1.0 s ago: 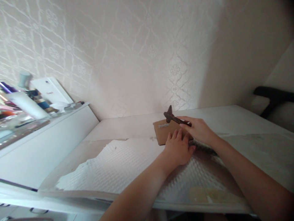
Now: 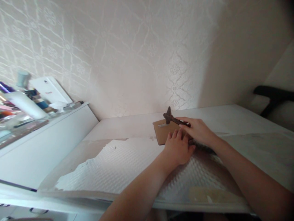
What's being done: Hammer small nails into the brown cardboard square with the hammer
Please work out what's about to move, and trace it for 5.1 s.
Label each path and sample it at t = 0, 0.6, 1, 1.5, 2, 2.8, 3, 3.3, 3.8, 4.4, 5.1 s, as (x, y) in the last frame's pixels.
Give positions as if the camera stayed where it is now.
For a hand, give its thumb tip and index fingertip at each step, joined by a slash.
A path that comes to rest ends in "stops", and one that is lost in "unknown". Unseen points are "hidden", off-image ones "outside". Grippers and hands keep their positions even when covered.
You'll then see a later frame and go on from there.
brown cardboard square with nails: (171, 130) (171, 130) (171, 130) (171, 130) (172, 129) (177, 131) stops
left hand: (196, 146)/(189, 135) (195, 146)/(189, 135) (196, 146)/(189, 134) (196, 146)/(189, 135) (192, 143)/(179, 130) (202, 152)/(191, 136) stops

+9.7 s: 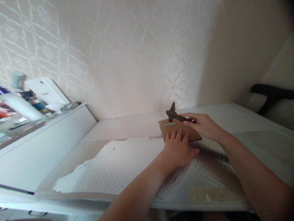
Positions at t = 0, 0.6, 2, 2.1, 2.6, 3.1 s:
dark claw hammer: (183, 118) (182, 119) (182, 119) (182, 119) (190, 116) (220, 110)
right hand: (185, 122)/(177, 117) (185, 121)/(177, 117) (185, 122)/(177, 118) (185, 122)/(177, 117) (191, 119)/(188, 110) (219, 112)/(218, 107)

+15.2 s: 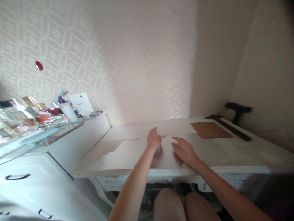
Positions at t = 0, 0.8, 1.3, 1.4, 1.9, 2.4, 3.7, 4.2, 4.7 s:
left hand: (158, 136)/(157, 128) (147, 115)/(148, 113) (150, 118)/(151, 116) (151, 116)/(152, 115) (159, 117)/(161, 114) (163, 124)/(165, 123) (163, 132)/(167, 130) (158, 132)/(160, 130) (167, 128)/(165, 125)
right hand: (173, 145)/(171, 139) (154, 168)/(150, 156) (153, 171)/(147, 161) (152, 170)/(147, 162) (147, 135)/(145, 141) (151, 138)/(152, 148) (165, 155)/(159, 155) (167, 134)/(166, 129) (168, 128)/(169, 124)

